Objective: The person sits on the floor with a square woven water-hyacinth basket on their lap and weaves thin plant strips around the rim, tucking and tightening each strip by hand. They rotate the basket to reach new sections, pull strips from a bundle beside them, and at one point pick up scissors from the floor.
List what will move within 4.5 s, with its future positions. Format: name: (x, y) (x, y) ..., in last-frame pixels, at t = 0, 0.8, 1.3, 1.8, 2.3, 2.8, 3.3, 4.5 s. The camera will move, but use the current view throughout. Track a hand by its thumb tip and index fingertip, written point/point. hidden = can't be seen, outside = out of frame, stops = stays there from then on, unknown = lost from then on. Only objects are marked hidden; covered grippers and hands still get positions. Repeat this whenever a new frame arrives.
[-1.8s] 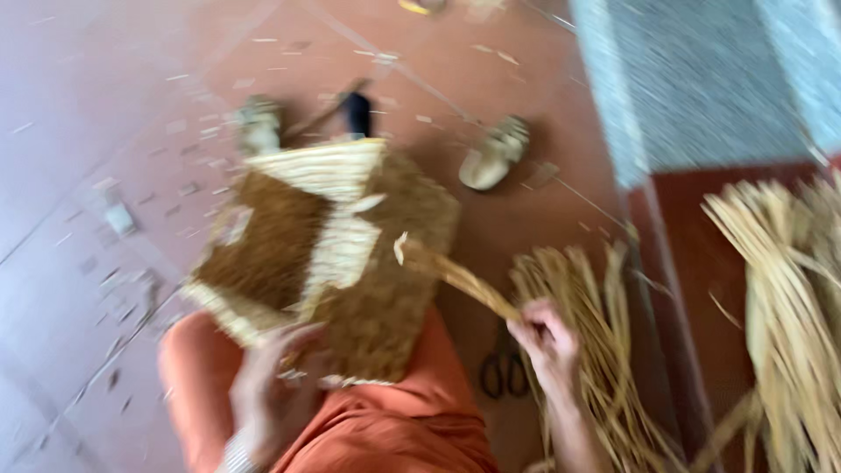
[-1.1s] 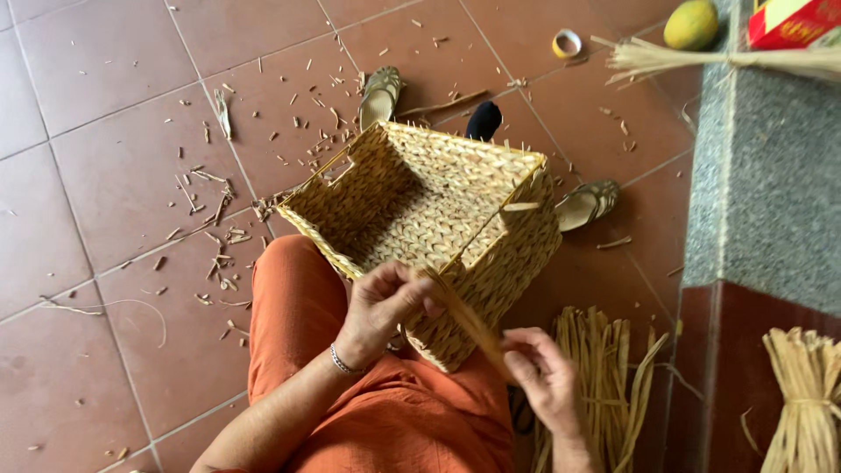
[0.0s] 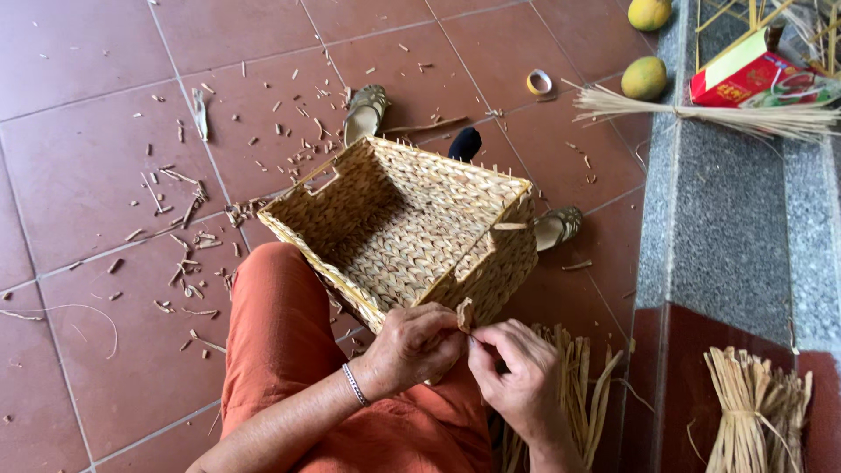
dried water-hyacinth strip: (469, 344) (472, 369) (473, 367) (471, 371) (542, 345) (527, 433) (502, 407) (440, 470)
dried water-hyacinth strip: hidden hidden hidden hidden (300, 280) (218, 374) (275, 374) (273, 389)
left hand: (454, 339)/(453, 327) (458, 345)/(462, 337) (454, 340)/(458, 332) (452, 329)/(447, 324) (197, 254)/(201, 253) (68, 295)/(50, 289) (354, 403)/(361, 384) (440, 400)/(444, 413)
right hand: (475, 337)/(479, 334) (484, 345)/(477, 345) (475, 342)/(475, 331) (479, 347)/(476, 346) (669, 381)/(672, 382) (626, 465)/(615, 464) (451, 412)/(460, 395) (449, 426)/(452, 424)

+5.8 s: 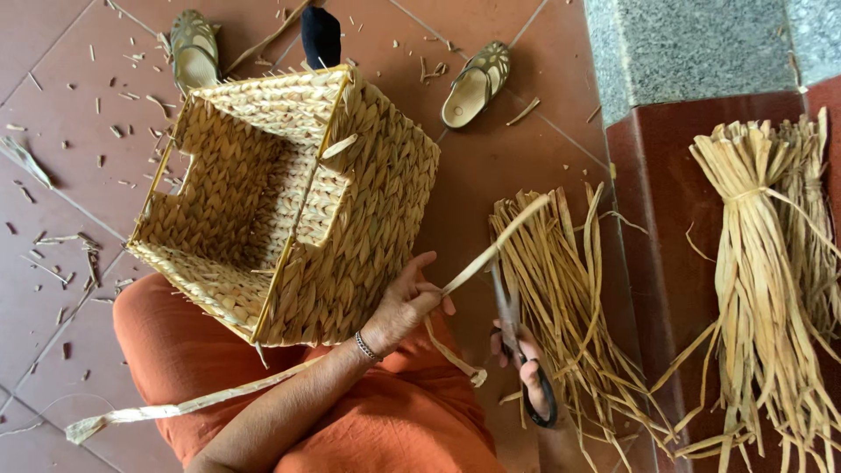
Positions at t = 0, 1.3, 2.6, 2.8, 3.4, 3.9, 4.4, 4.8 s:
dried water-hyacinth strip: (447, 352) (449, 348) (523, 287) (520, 263) (407, 303) (422, 213) (395, 217) (394, 219)
dried water-hyacinth strip: (250, 388) (231, 403) (221, 408) (267, 396) (208, 435) stops
black-handled scissors: (514, 344) (498, 356) (471, 307) stops
left hand: (433, 298)/(431, 256) (464, 298)/(460, 300) (448, 312)/(447, 303) (466, 344)/(469, 299) (375, 304)/(365, 310) (294, 226)/(295, 207) (346, 220)/(351, 213) (356, 223)/(354, 224)
right hand: (532, 365)/(496, 318) (496, 351)/(487, 340) (515, 294)/(517, 291) (530, 280)/(524, 279) (430, 298)/(431, 298) (448, 218)/(446, 220) (411, 215)/(413, 219) (416, 221)/(420, 222)

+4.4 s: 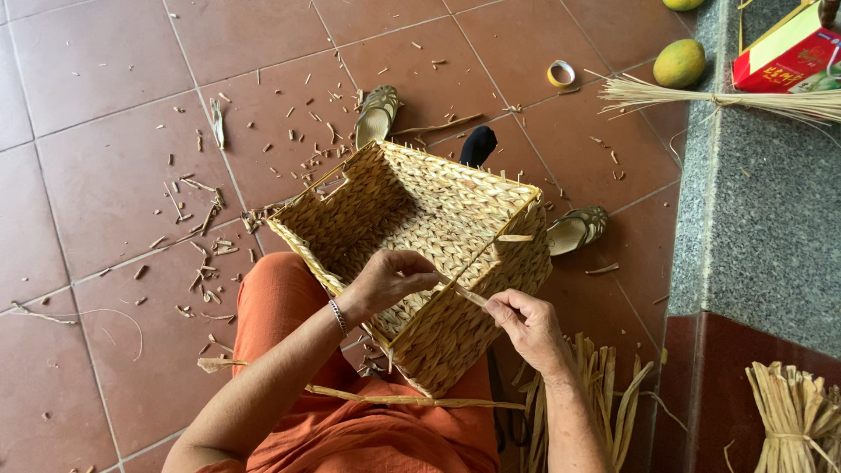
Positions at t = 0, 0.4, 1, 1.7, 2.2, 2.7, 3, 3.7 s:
dried water-hyacinth strip: (474, 298) (476, 300) (494, 341) (434, 363) (363, 252) (329, 233) (353, 239) (335, 231)
left hand: (434, 281)/(438, 276) (448, 287)/(445, 287) (461, 289)/(450, 294) (428, 276)/(445, 280) (279, 205)/(277, 194) (274, 219)/(265, 191) (296, 181)/(331, 204) (428, 296)/(439, 287)
right hand: (490, 304)/(486, 307) (491, 311)/(492, 313) (528, 378)/(524, 392) (461, 290)/(475, 283) (466, 298)/(476, 297) (458, 309)/(462, 294) stops

